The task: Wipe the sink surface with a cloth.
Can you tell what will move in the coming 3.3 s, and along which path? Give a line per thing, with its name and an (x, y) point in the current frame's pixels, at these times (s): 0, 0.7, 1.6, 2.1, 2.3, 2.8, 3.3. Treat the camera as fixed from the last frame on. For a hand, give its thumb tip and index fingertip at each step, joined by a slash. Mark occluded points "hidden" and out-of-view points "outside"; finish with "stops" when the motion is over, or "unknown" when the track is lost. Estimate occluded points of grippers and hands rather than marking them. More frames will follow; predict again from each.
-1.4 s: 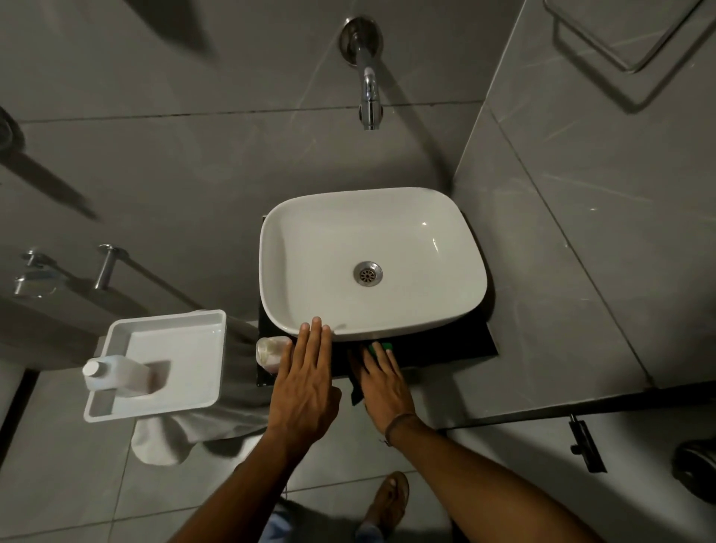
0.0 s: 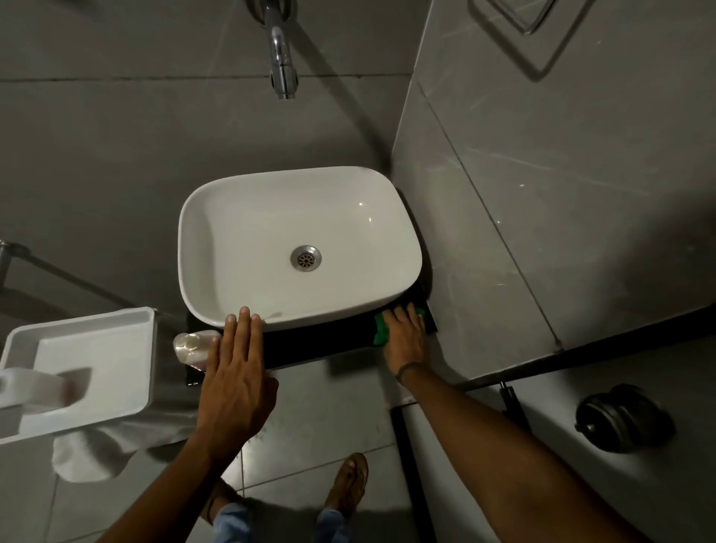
green cloth: (393, 326) (399, 327) (319, 341) (298, 352) (323, 376) (234, 449) (89, 386)
left hand: (267, 379)/(251, 323) (262, 383)/(251, 321) (256, 383)/(249, 319) (256, 376)/(248, 319) (260, 386)/(251, 319) outside/(139, 518) (76, 444)/(47, 404)
right hand: (399, 341)/(388, 303) (404, 343)/(392, 307) (317, 368)/(299, 332) (294, 383)/(270, 349) (337, 398)/(309, 365) (240, 491)/(213, 439) (103, 401)/(75, 371)

